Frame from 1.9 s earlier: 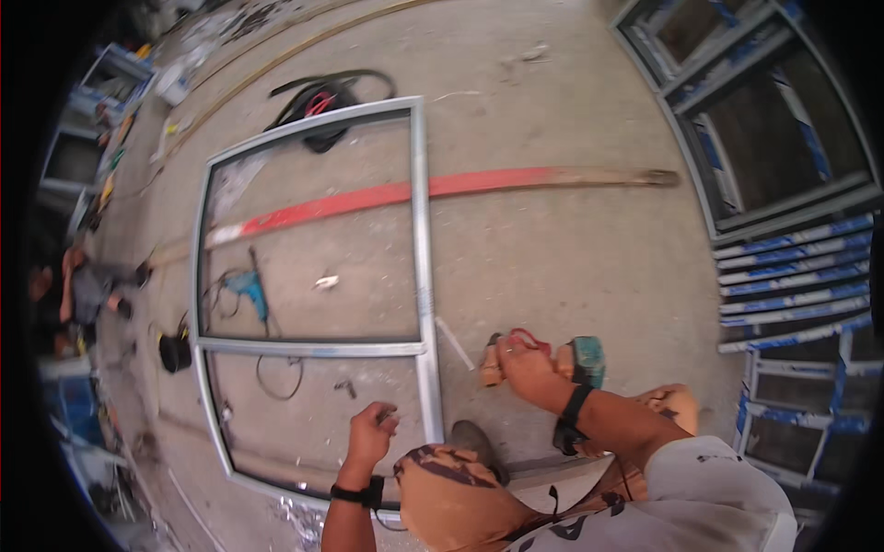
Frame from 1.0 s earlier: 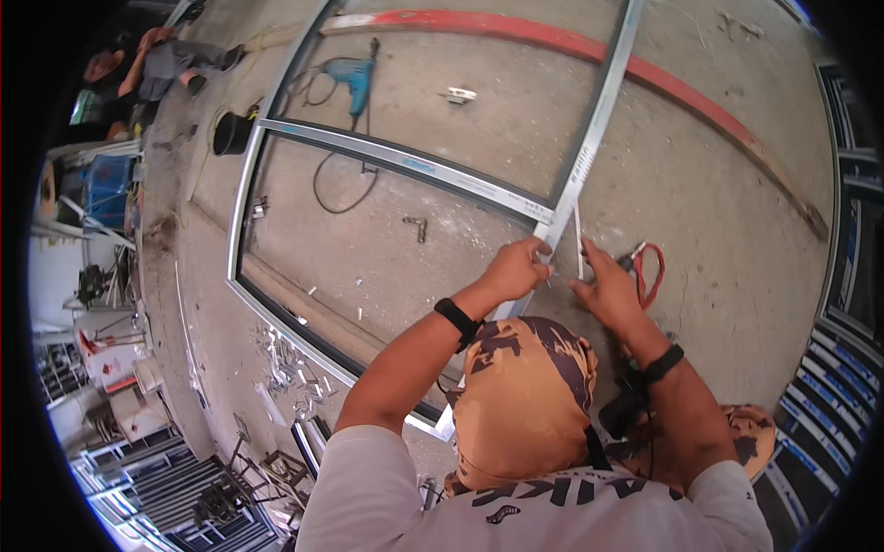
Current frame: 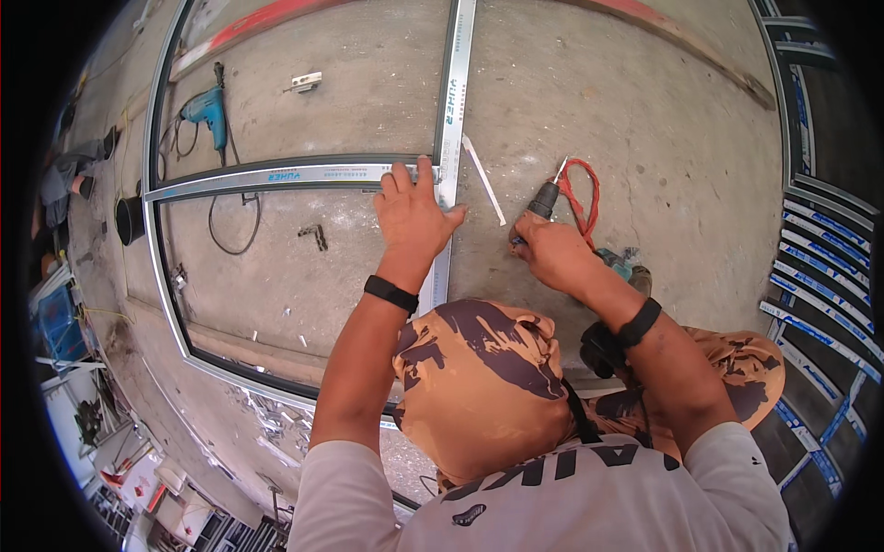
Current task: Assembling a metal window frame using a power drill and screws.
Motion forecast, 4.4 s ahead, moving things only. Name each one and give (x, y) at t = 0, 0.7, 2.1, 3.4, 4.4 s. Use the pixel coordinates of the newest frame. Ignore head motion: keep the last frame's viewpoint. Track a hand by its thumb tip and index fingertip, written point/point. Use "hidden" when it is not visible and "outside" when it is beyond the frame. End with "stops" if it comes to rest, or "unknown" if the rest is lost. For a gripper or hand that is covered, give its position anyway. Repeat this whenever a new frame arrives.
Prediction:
aluminium window frame: (293, 175) (258, 190) (152, 133) (124, 109) (228, 229)
small bluish screw: hidden (515, 211) (421, 317) hidden (461, 309)
left hand: (460, 210)/(423, 159) (415, 248)/(363, 177) (394, 411)/(203, 257) (292, 317)/(242, 291) (434, 342)/(444, 274)
right hand: (523, 245)/(521, 235) (511, 224)/(504, 206) (429, 321)/(445, 300) (410, 410)/(420, 366) (448, 321)/(459, 293)

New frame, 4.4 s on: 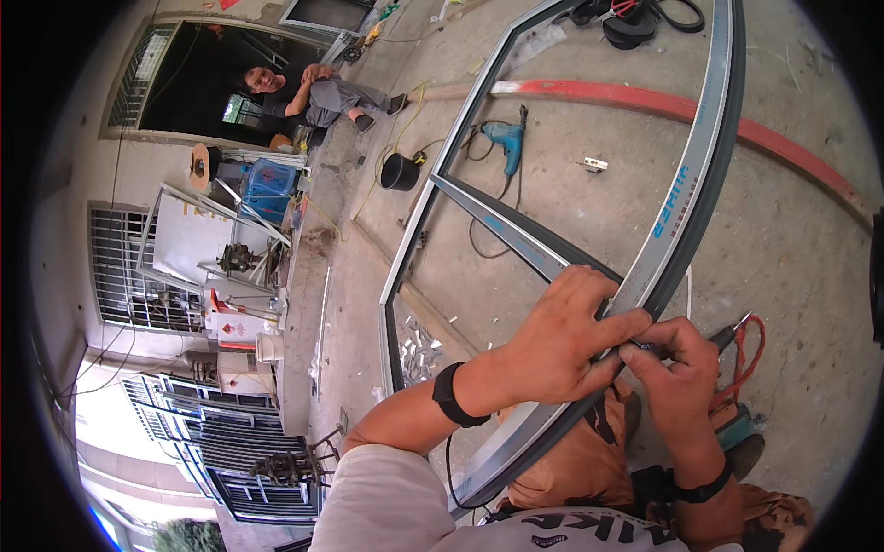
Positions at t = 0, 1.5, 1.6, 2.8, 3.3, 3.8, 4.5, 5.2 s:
aluminium window frame: (518, 235) (592, 252) (593, 254) (590, 256) (585, 252) (567, 250) (592, 250) (598, 248)
orange cordless drill: (721, 386) (721, 386) (721, 386) (710, 381) (714, 374) (742, 451) (742, 466) (692, 533)
small bluish screw: (639, 346) (625, 334) (625, 334) (600, 344) (614, 353) (621, 352) (610, 345) (613, 344)
left hand: (614, 358)/(643, 319) (618, 337)/(625, 321) (618, 338)/(623, 322) (595, 345)/(601, 326) (607, 356)/(612, 333) (605, 353)/(619, 335) (600, 349)/(611, 328) (609, 346)/(610, 319)
right hand: (629, 350)/(642, 338) (655, 412)/(656, 415) (660, 416)/(662, 420) (678, 384)/(687, 375) (701, 392)/(728, 361) (712, 481)/(754, 440) (709, 437)/(732, 402) unknown

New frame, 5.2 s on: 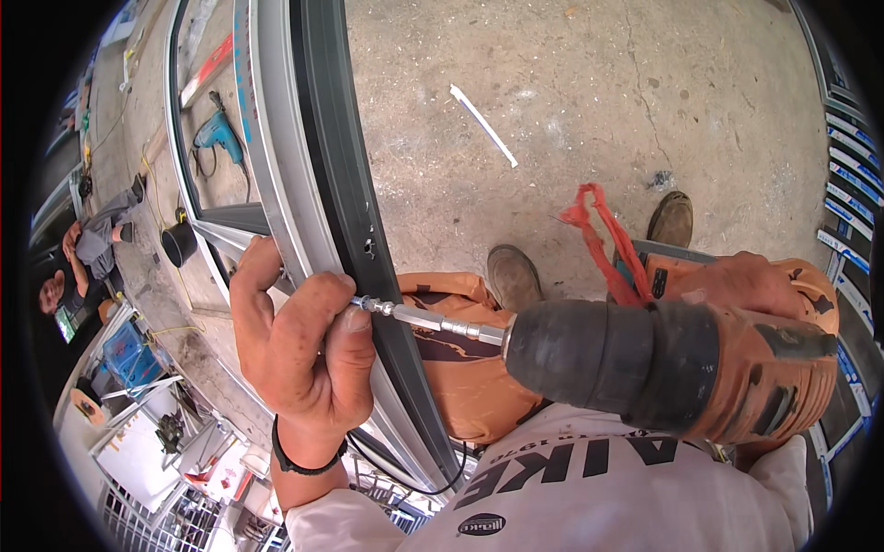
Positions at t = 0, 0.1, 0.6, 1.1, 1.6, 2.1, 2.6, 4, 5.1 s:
aluminium window frame: (231, 228) (229, 238) (229, 233) (237, 218) (233, 226) (234, 232) (239, 227) (243, 232) (294, 221)
orange cordless drill: (684, 362) (679, 370) (685, 386) (686, 397) (660, 402) (651, 396) (646, 400) (626, 331) (610, 171)
small bluish screw: (359, 301) (357, 307) (347, 302) (349, 296) (340, 295) (341, 295) (342, 291) (339, 281) (305, 295)
left hand: (353, 311)/(330, 276) (349, 316)/(326, 281) (352, 315)/(266, 256) (359, 300)/(276, 277) (349, 299)/(273, 289) (351, 303)/(279, 296) (352, 300)/(276, 292) (350, 284)/(249, 233) (364, 331)/(244, 237)
right hand: (815, 349)/(814, 314) (795, 390)/(795, 355) (705, 380)/(680, 308) (700, 379)/(670, 324) (677, 374)/(652, 322) (681, 376)/(675, 329) (662, 379)/(656, 316) (641, 291)/(609, 262) (552, 216)/(550, 210)

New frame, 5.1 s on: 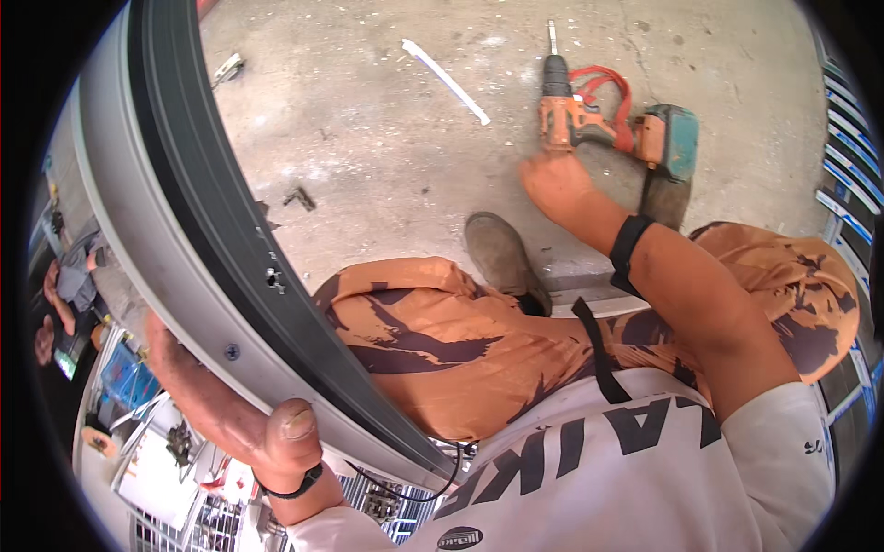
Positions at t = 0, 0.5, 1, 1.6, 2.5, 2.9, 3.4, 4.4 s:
aluminium window frame: (200, 262) (165, 267) (148, 257) (98, 277) (158, 259) (152, 269) (128, 242) (136, 289)
small bluish screw: (232, 352) (211, 369) (215, 373) (164, 400) (199, 356) (233, 295) (185, 352) hidden
small bluish screw: hidden hidden (266, 218) (230, 253) (264, 228) (282, 180) (217, 232) (143, 234)
left hand: (298, 406)/(165, 282) (245, 365)/(199, 312) (275, 385)/(224, 299) (254, 404)/(195, 355) (156, 350)/(190, 279) (158, 290)/(203, 229) (160, 332)/(192, 270) (181, 243)/(208, 188)
right hand: (536, 178)/(532, 170) (537, 192)/(535, 189) (288, 244)/(270, 198) (282, 283)/(247, 253) (273, 233)/(255, 223) (286, 205)/(276, 175) (269, 265)/(269, 224) (216, 292)/(184, 260)

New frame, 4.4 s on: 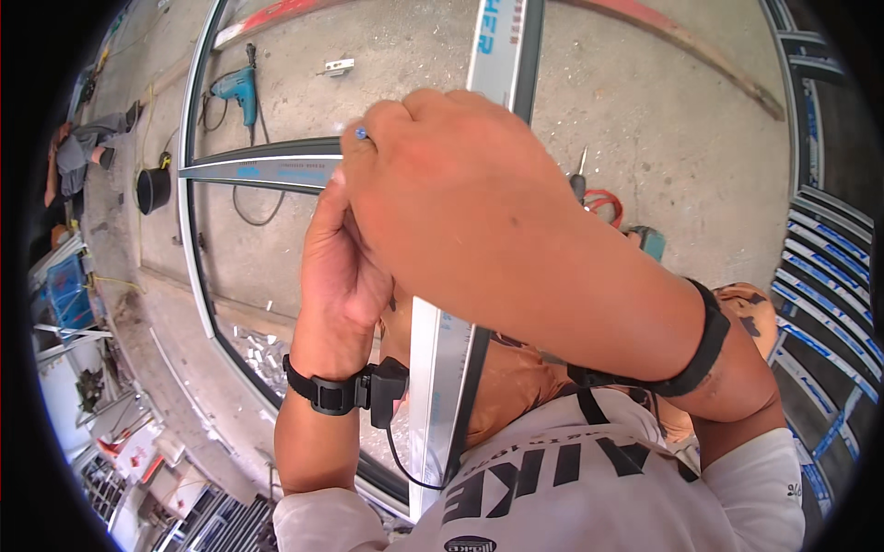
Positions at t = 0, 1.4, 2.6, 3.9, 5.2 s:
aluminium window frame: (276, 168) (417, 98) (262, 128) (446, 117) (330, 173)
orange cordless drill: (608, 214) (608, 214) (608, 214) (608, 214) (676, 353)
small bluish screw: (362, 134) hidden hidden hidden (487, 244)
left hand: (335, 168)/(379, 146) (299, 216)/(326, 198) (322, 341)/(271, 281) (461, 260)/(464, 224) (445, 251)/(474, 231)
right hand: (395, 211)/(388, 175) (346, 228)/(336, 209) (515, 264)/(507, 261) (464, 268)/(471, 235) (642, 370)/(645, 321)

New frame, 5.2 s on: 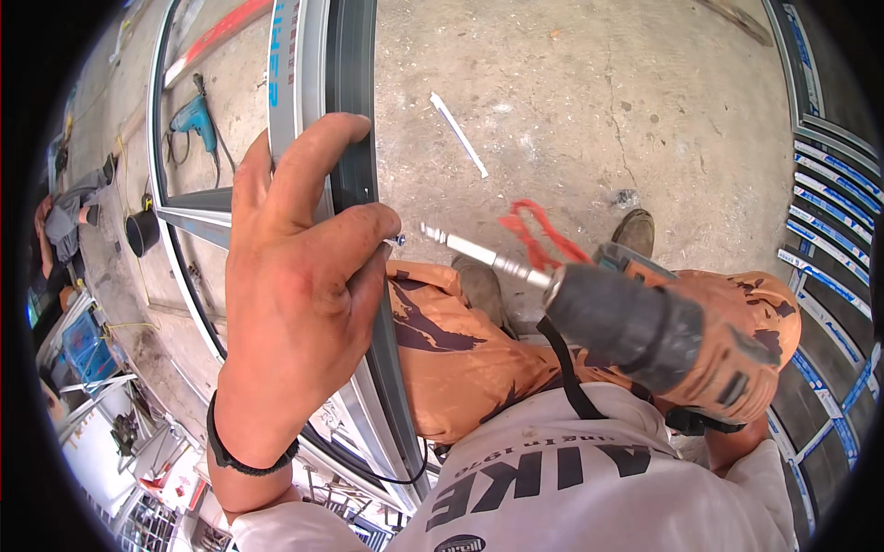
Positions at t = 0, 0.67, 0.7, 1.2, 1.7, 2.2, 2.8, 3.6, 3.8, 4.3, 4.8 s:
aluminium window frame: (204, 214) (206, 206) (208, 204) (208, 202) (208, 202) (208, 199) (218, 190) (197, 199) (200, 194) (208, 168) (212, 172)
orange cordless drill: (670, 338) (643, 338) (644, 337) (645, 349) (643, 344) (643, 343) (636, 374) (628, 360) (632, 356) (641, 369) (626, 350)
small bluish screw: (395, 239) (390, 246) (392, 245) (396, 246) (392, 246) (392, 247) (388, 250) (372, 242) (373, 241) (378, 235) (370, 229)
left hand: (351, 255)/(372, 228) (339, 261)/(366, 231) (340, 259)/(367, 230) (341, 261)/(368, 232) (339, 257)/(365, 231) (335, 255)/(363, 231) (339, 260)/(370, 234) (294, 317)/(289, 198) (303, 306)/(294, 201) (312, 303)/(301, 199) (315, 302)/(299, 198)
right hand: (628, 361)/(627, 298) (641, 344)/(637, 283) (640, 345)/(636, 283) (637, 362)/(633, 291) (648, 366)/(641, 295) (641, 367)/(637, 289) (651, 349)/(643, 292) (645, 348)/(628, 289) (645, 346)/(625, 288) (647, 338)/(627, 288) (631, 311)/(605, 268)

